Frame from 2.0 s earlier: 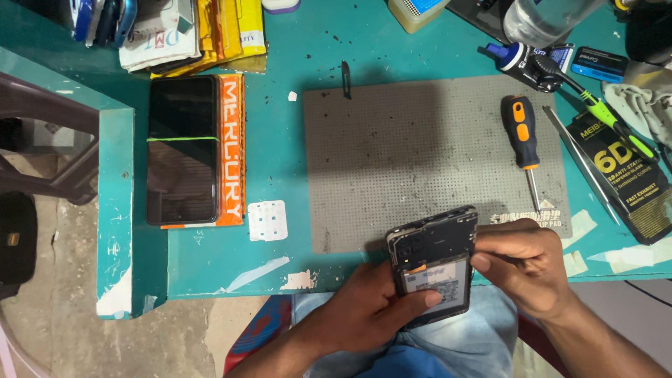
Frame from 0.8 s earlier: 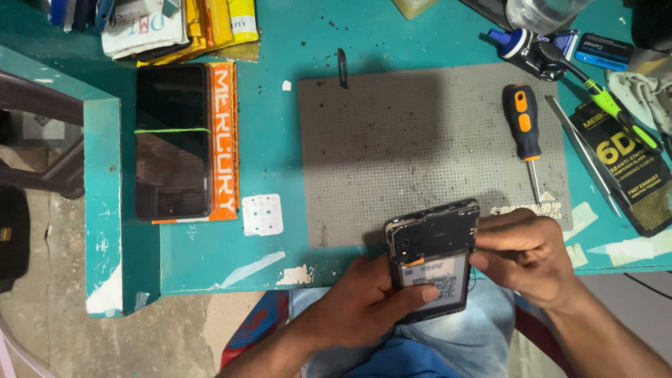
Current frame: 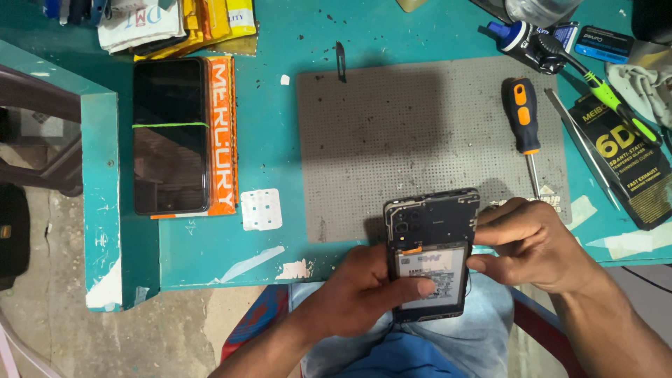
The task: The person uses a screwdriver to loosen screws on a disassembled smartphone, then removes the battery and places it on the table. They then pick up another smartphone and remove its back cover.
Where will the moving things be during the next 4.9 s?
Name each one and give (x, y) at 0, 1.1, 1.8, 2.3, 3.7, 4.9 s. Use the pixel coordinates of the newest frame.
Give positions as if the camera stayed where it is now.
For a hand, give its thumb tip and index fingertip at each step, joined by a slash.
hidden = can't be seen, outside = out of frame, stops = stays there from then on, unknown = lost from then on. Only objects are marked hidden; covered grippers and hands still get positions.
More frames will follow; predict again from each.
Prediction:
opened smartphone with exposed battery: (430, 255) (422, 243) (418, 238) (415, 233) (411, 223) (409, 222)
left hand: (427, 286)/(439, 271) (417, 271)/(428, 247) (413, 267)/(424, 239) (413, 261)/(422, 234) (408, 249)/(419, 222) (411, 248)/(421, 223)
right hand: (480, 269)/(455, 239) (475, 265)/(449, 226) (476, 271)/(455, 214) (471, 277)/(441, 211) (473, 276)/(431, 199) (466, 272)/(456, 156)

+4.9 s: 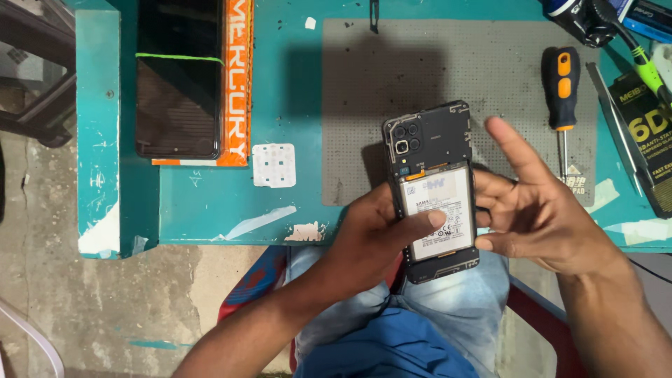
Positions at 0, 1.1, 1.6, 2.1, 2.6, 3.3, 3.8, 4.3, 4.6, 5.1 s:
opened smartphone with exposed battery: (433, 192) (421, 190) (418, 164) (432, 165) (435, 166) (432, 158) (427, 156) (434, 169) (449, 166) (461, 162)
left hand: (435, 219)/(445, 194) (426, 210)/(430, 186) (413, 192)/(421, 164) (423, 204)/(436, 186) (423, 198)/(424, 164) (426, 205)/(418, 150) (420, 203)/(416, 156) (430, 214)/(434, 168) (424, 210)/(436, 180) (443, 224)/(457, 190)
right hand: (490, 247)/(491, 125) (477, 235)/(461, 193) (492, 247)/(531, 141) (456, 248)/(502, 176) (443, 253)/(519, 187) (448, 256)/(526, 172) (459, 246)/(529, 161) (497, 209)/(485, 190) (527, 188)/(509, 172) (558, 160)/(537, 171)

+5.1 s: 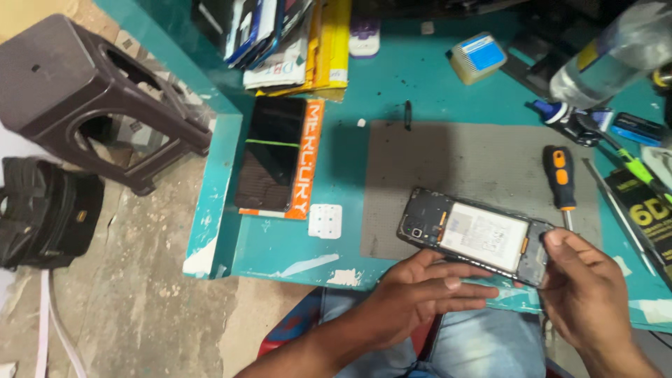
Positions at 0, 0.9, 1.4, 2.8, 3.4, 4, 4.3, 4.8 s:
opened smartphone with exposed battery: (477, 236) (465, 209) (466, 209) (458, 206) stops
black phone screen with green rubber band: (270, 152) (270, 152) (270, 152) (262, 153) (350, 168) (348, 155) stops
left hand: (455, 277)/(470, 254) (452, 283)/(466, 256) (359, 218)/(352, 191) (252, 213)/(238, 204) (346, 219)/(343, 204) (348, 222)/(343, 199) (346, 227)/(345, 202) (286, 166)/(269, 133)
right hand: (561, 242)/(544, 250) (525, 253)/(532, 222) (523, 258)/(534, 226) (502, 260)/(517, 229) (501, 257)/(512, 226) stops

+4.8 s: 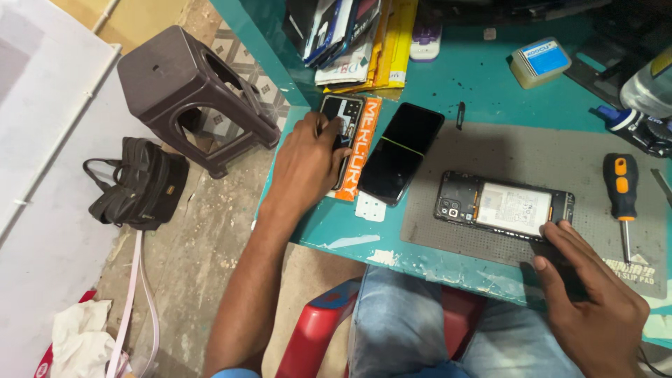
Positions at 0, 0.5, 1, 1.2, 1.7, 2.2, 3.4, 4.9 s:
opened smartphone with exposed battery: (504, 207) (504, 207) (504, 207) (504, 207) (504, 207) (504, 207) (504, 207) (492, 221)
SIM tray with red and white card: (341, 133) (344, 134) (344, 131) (345, 127) (342, 126) (503, 267) (518, 278) (539, 284)
left hand: (347, 152)/(337, 123) (346, 151)/(338, 133) (346, 142)/(343, 119) (343, 140)/(340, 117) (339, 143)/(332, 115) (506, 298)/(497, 250) (519, 281)/(518, 235) (489, 225)/(496, 216)
right hand: (541, 260)/(553, 229) (541, 263)/(554, 232) (538, 261)/(547, 233) (544, 264)/(554, 238) (547, 264)/(560, 238) (517, 310)/(501, 284) (533, 292)/(517, 287) (563, 304)/(552, 287)

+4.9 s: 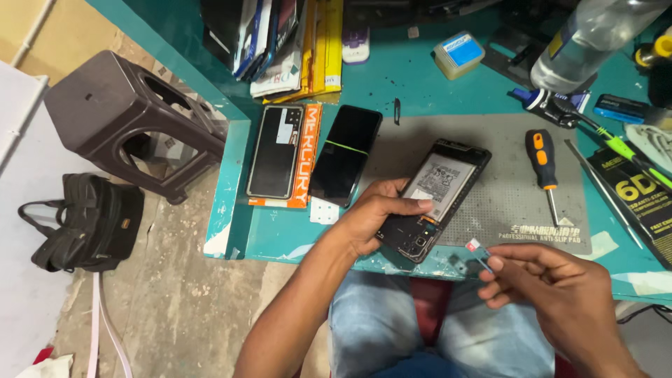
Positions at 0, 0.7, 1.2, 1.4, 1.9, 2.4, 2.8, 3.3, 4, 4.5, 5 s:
opened smartphone with exposed battery: (433, 201) (440, 203) (441, 193) (438, 190) (429, 183) (448, 196) (445, 194) (447, 197) (450, 201) (447, 206) (439, 207)
SIM tray with red and white card: (479, 253) (457, 265) (464, 256) (488, 249) (519, 235) (525, 239) (526, 240) (520, 239) (515, 238) (520, 237) (513, 231)
left hand: (426, 205)/(433, 196) (424, 198)/(440, 198) (425, 203)/(436, 183) (431, 217)/(436, 182) (399, 212)/(407, 183) (415, 222)/(426, 192) (415, 217)/(417, 191) (417, 221)/(417, 185) (423, 234)/(433, 201) (422, 245)/(431, 208) (429, 253)/(427, 212)
right hand: (502, 267)/(493, 253) (486, 277)/(476, 264) (491, 265)/(483, 249) (521, 258)/(508, 245) (560, 247)/(543, 229) (566, 252)/(550, 237) (567, 253)/(550, 235) (561, 251)/(545, 233) (557, 248)/(540, 233) (558, 242)/(545, 230) (552, 237)/(538, 224)

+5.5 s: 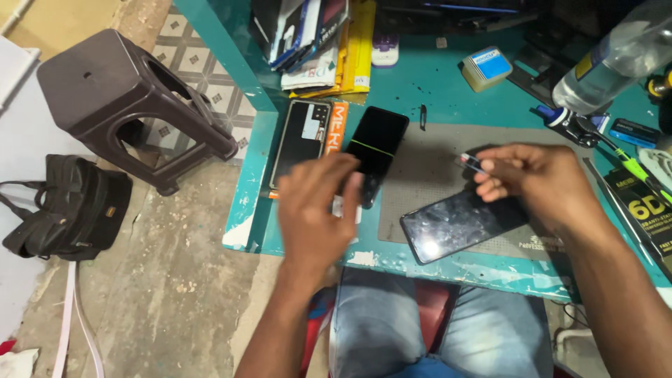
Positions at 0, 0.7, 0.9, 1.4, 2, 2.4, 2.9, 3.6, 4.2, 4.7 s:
SIM tray with red and white card: (471, 163) (457, 129) (460, 128) (459, 133) stops
black phone back cover with white sticker: (300, 145) (300, 145) (300, 145) (300, 145) (302, 141) (338, 143) (415, 146) (389, 182) (385, 192) (373, 201)
translucent phone case: (300, 146) (300, 146) (300, 146) (300, 146) (302, 142) (338, 144) (415, 147) (390, 183) (387, 193) (398, 197)
left hand: (357, 178)/(354, 166) (311, 179)/(290, 159) (311, 179)/(288, 158) (313, 180)/(287, 155) (316, 195)/(312, 177) (355, 198)/(353, 185) (389, 213)/(391, 192) (389, 201)/(395, 176) (387, 198)/(385, 187) (377, 190)/(372, 186)
right hand: (490, 161)/(480, 159) (482, 131)/(479, 134) (484, 127)/(482, 131) (476, 146)/(481, 138) (438, 185)/(442, 172) (420, 183)/(414, 163) (432, 173)/(413, 165) (411, 212)/(392, 189) (410, 218)/(389, 200) (408, 217)/(386, 206)

